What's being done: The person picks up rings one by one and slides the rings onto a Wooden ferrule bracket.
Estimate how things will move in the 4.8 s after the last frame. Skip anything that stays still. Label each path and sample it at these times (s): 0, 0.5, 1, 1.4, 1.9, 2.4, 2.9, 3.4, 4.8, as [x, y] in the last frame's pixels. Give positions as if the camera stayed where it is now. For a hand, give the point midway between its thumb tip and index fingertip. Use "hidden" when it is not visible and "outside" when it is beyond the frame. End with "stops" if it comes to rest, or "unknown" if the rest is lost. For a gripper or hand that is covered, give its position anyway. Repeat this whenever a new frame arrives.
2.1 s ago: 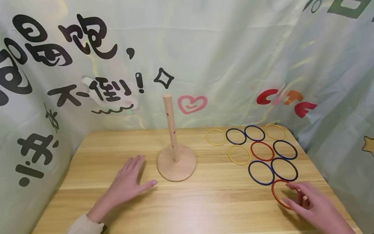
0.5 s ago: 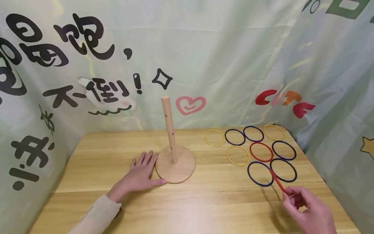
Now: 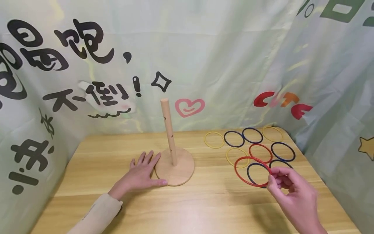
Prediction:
red plastic ring: [254, 172] [233, 147] [202, 125] [175, 109] [171, 121] [173, 150] [175, 162] stops
right hand: [275, 177] [253, 147] [222, 122] [195, 107] [188, 120] [187, 147] [188, 160] [190, 161] [255, 180]

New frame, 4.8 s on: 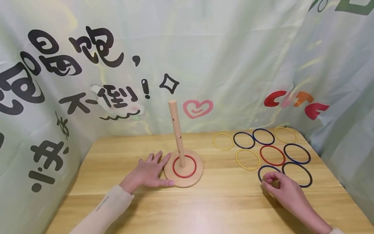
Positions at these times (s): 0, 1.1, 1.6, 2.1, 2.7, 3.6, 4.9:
blue plastic ring: [272, 177] [248, 176] [223, 174] [205, 140] [178, 110] [181, 145] [185, 166]
right hand: [267, 183] [258, 183] [239, 167] [223, 131] [196, 105] [195, 142] [216, 158]

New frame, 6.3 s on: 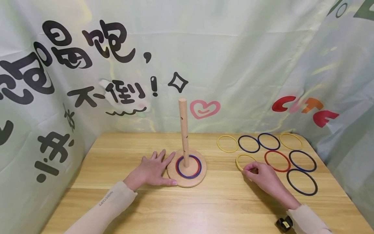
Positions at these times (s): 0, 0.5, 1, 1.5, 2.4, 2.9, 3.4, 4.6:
yellow plastic ring: [247, 164] [235, 162] [217, 166] [199, 137] [188, 118] [188, 146] [187, 164] [188, 166]
right hand: [247, 173] [243, 166] [231, 160] [217, 131] [205, 116] [203, 142] [200, 159] [247, 162]

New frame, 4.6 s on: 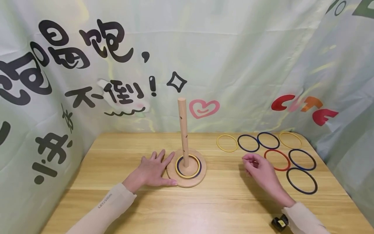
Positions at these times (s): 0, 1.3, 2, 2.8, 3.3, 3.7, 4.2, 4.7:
blue plastic ring: [302, 181] [297, 184] [259, 181] [209, 159] [191, 126] [184, 113] [185, 124] [188, 139]
right hand: [246, 161] [291, 187] [267, 178] [225, 149] [212, 120] [203, 108] [201, 118] [203, 136]

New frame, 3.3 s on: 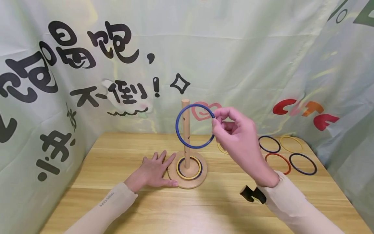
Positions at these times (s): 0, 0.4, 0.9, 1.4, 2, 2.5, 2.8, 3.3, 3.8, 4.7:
blue plastic ring: [196, 126] [189, 113] [189, 124] [190, 140] [189, 161] [189, 166] stops
right hand: [215, 121] [207, 109] [204, 120] [205, 138] [202, 157] [201, 162] [202, 162] [224, 162] [263, 160] [270, 174]

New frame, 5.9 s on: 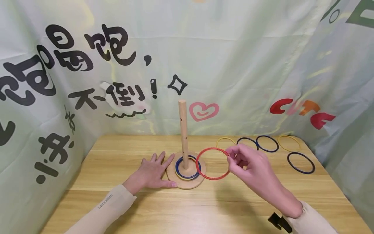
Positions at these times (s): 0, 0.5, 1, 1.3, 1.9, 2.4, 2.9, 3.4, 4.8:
red plastic ring: [214, 163] [195, 128] [184, 110] [184, 125] [187, 153] [189, 165] stops
blue plastic ring: [301, 162] [301, 162] [301, 162] [301, 162] [301, 162] [301, 162] [301, 162] [301, 162] [292, 169]
right hand: [232, 159] [216, 124] [203, 109] [201, 124] [201, 152] [201, 161] [221, 165] [265, 167] [293, 173]

